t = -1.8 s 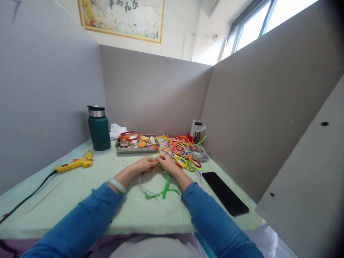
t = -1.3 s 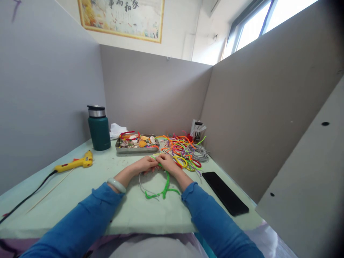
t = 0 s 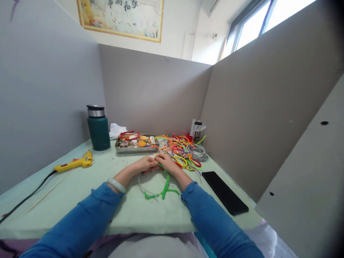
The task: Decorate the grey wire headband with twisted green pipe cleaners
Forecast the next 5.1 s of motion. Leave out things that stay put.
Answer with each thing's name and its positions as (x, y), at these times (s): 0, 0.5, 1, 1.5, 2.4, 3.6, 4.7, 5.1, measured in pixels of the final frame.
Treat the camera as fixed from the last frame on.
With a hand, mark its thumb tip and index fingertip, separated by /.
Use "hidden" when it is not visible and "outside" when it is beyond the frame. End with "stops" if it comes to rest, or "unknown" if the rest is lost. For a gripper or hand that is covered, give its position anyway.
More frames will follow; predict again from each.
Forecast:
left hand: (161, 163)/(157, 169) (160, 163)/(158, 169) (161, 162)/(159, 168) (160, 162)/(158, 168) (159, 161)/(157, 166) (157, 158)/(155, 164) stops

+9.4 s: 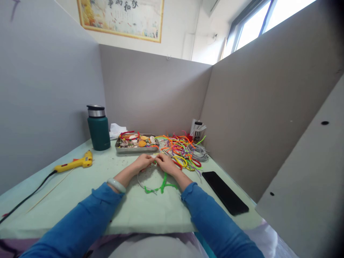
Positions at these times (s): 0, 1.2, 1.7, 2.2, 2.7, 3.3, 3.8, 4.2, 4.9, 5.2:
left hand: (158, 158)/(153, 164) (159, 157)/(154, 162) (157, 158)/(153, 162) (156, 157)/(153, 158) (157, 157)/(155, 159) (156, 158)/(156, 157) (155, 157)/(156, 159) (156, 157)/(155, 161) stops

